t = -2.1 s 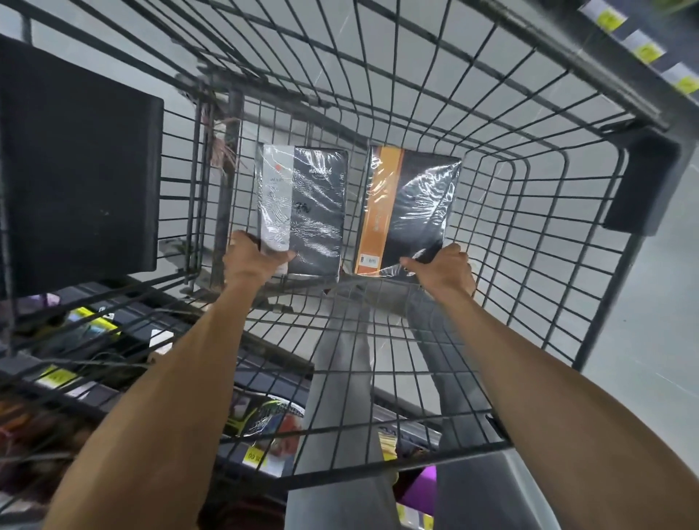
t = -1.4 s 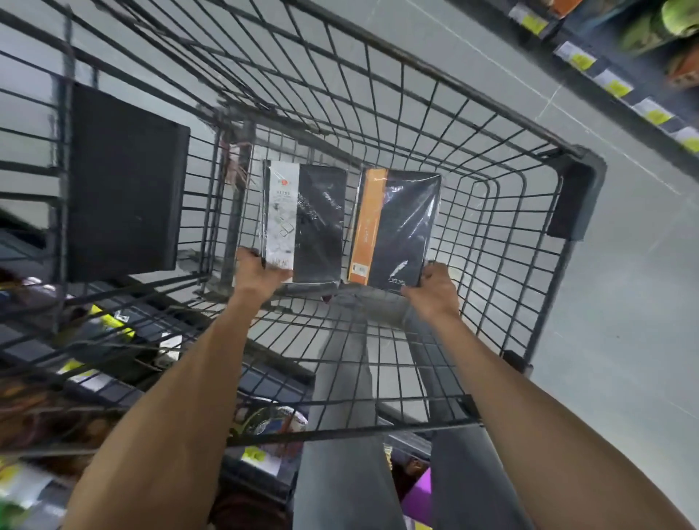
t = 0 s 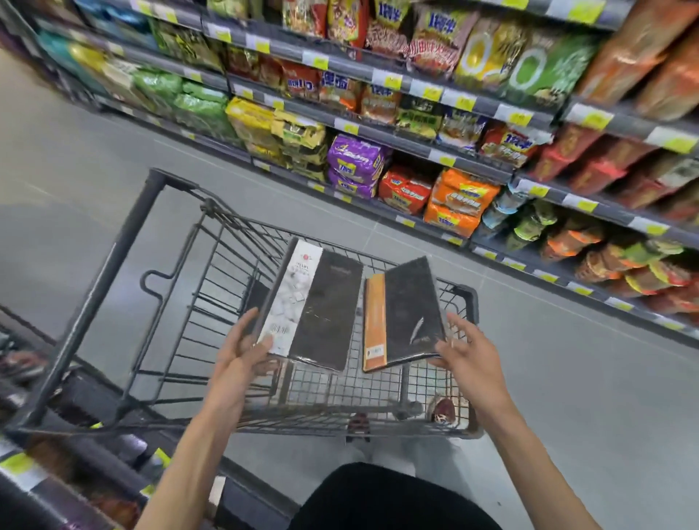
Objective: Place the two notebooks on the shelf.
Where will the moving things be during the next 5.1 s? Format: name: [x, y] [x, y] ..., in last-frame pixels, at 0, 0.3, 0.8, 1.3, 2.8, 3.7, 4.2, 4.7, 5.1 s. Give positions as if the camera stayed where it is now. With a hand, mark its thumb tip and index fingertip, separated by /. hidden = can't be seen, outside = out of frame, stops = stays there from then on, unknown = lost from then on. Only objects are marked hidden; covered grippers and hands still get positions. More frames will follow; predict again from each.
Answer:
black notebook with white band: [311, 304] [348, 250] [577, 221] outside hidden hidden outside outside outside
black notebook with orange band: [402, 314] [472, 298] outside outside hidden hidden outside outside outside
left hand: [273, 340]/[262, 310] [302, 303]/[293, 266] [500, 286]/[494, 234] outside outside unknown
right hand: [438, 345]/[442, 313] [514, 352]/[528, 318] outside outside unknown

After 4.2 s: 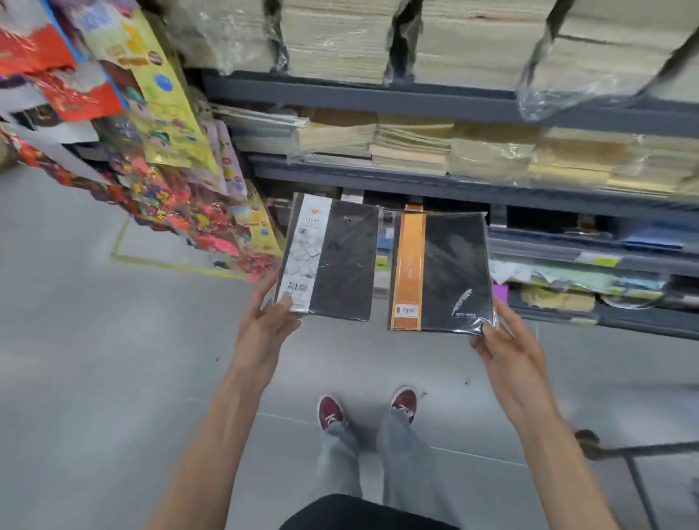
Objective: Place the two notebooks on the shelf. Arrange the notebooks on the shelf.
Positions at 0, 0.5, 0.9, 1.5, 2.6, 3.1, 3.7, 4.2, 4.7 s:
black notebook with white band: [331, 258] [354, 237] [360, 225] [365, 215] [366, 197] [367, 203] [366, 194] stops
black notebook with orange band: [441, 272] [452, 250] [439, 241] [434, 227] [433, 219] [433, 216] [434, 207] [436, 204] [424, 216]
left hand: [290, 298]/[283, 271] [322, 272]/[315, 250] [330, 252]/[321, 236] [343, 245]/[326, 229] [346, 217]/[330, 201] [347, 215]/[335, 217] [346, 207]/[331, 205] [348, 208]/[333, 207] [331, 215]/[329, 209]
right hand: [481, 327]/[488, 297] [483, 299]/[488, 275] [466, 287]/[473, 267] [456, 267]/[468, 256] [450, 237]/[465, 233] [449, 229]/[464, 230] [450, 218]/[466, 218] [452, 217]/[469, 213] [432, 230]/[436, 230]

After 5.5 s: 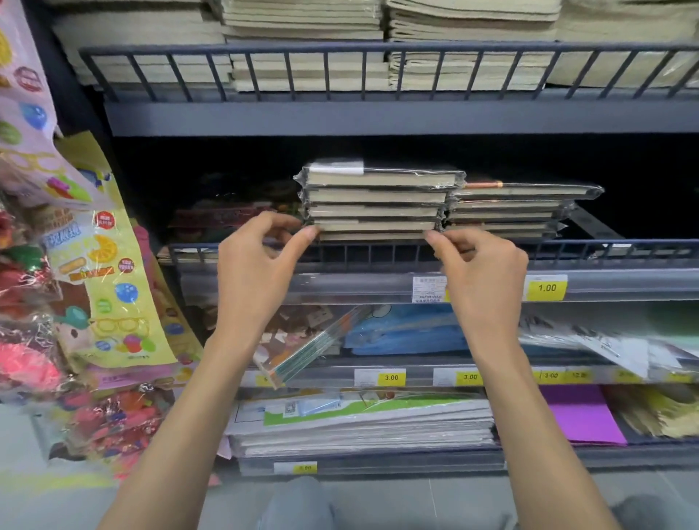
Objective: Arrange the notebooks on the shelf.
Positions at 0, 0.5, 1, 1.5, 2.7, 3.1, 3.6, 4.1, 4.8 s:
stack of white-banded black notebooks: [375, 214] [371, 211] [373, 210] [373, 210] [371, 229] stops
left hand: [311, 224]/[302, 223] [310, 219]/[307, 224] [314, 216]/[310, 226] [311, 204]/[310, 213] [313, 217]/[307, 219] [317, 213]/[304, 220] [303, 216]/[304, 222] [314, 205]/[305, 207] [317, 209]/[301, 213]
right hand: [433, 226]/[436, 233] [429, 220]/[428, 239] [428, 218]/[432, 236] [429, 201]/[435, 228] [414, 218]/[426, 236] [415, 217]/[426, 236] [420, 218]/[426, 232] [430, 206]/[447, 204] [419, 206]/[440, 200]

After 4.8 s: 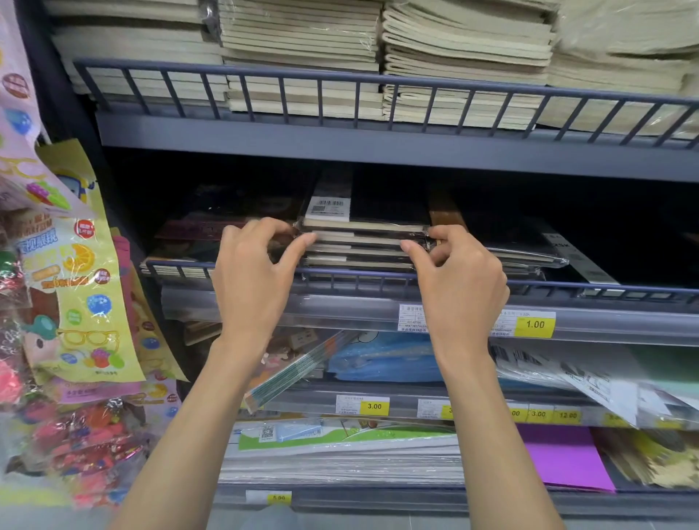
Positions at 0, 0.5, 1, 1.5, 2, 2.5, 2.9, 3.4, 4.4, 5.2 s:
stack of orange-banded black notebooks: [516, 269] [516, 269] [507, 268] [499, 267] [500, 263] [497, 265] stops
left hand: [306, 231]/[290, 233] [307, 238]/[296, 244] [344, 252]/[342, 250] [437, 258]/[423, 255] [447, 255]/[424, 255] [439, 260]/[423, 261] [436, 263]/[412, 265] [443, 262]/[431, 266] [440, 259]/[430, 266] [439, 257]/[424, 263]
right hand: [409, 235]/[430, 230] [415, 237]/[434, 229] [449, 256]/[461, 248] [560, 263]/[578, 258] [556, 255]/[551, 253] [543, 256]/[539, 252] [523, 264]/[544, 252] [532, 261]/[538, 256] [538, 256]/[548, 248] [534, 267]/[537, 270]

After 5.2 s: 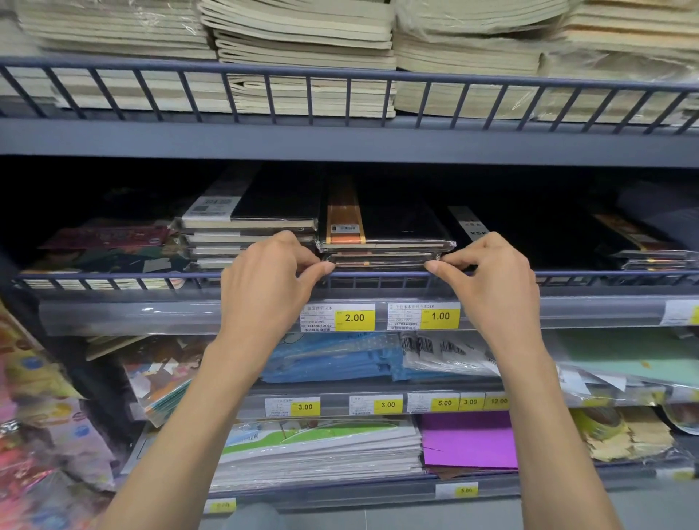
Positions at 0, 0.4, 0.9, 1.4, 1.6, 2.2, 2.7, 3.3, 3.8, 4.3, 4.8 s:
left hand: [330, 253]/[321, 260] [325, 245]/[315, 259] [327, 251]/[315, 261] [324, 256]/[322, 268] [329, 256]/[327, 265] [326, 255]/[324, 261] [319, 248]/[322, 250] [320, 253]/[325, 240] [317, 260]/[325, 247] [326, 247]/[329, 264] [327, 251]/[325, 257]
right hand: [431, 258]/[439, 260] [428, 253]/[436, 262] [430, 257]/[438, 270] [426, 258]/[446, 287] [427, 258]/[444, 286] [428, 255]/[438, 265] [427, 234]/[437, 242] [428, 240]/[430, 246] [428, 249]/[431, 250] [437, 237]/[447, 282] [431, 241]/[468, 284]

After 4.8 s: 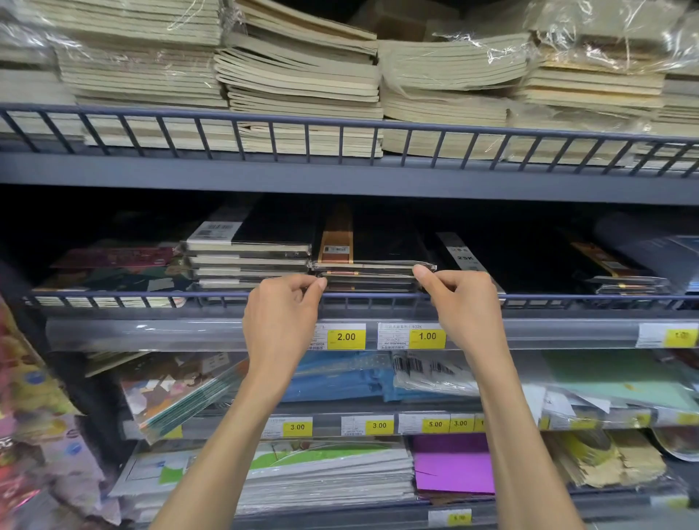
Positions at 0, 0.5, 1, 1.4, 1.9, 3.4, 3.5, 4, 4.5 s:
left hand: [321, 273]/[319, 279] [323, 272]/[320, 283] [325, 270]/[322, 285] [320, 270]/[318, 286] [320, 272]/[315, 272] [304, 264]/[304, 278] [284, 260]/[285, 270] [182, 250]/[173, 248] [179, 252]/[182, 254]
right hand: [416, 265]/[451, 305] [408, 278]/[415, 290] [411, 271]/[416, 278] [406, 271]/[414, 277] [416, 262]/[428, 260] [422, 268]/[435, 258] [418, 264]/[433, 252] [301, 249]/[316, 241] [292, 250]/[308, 249]

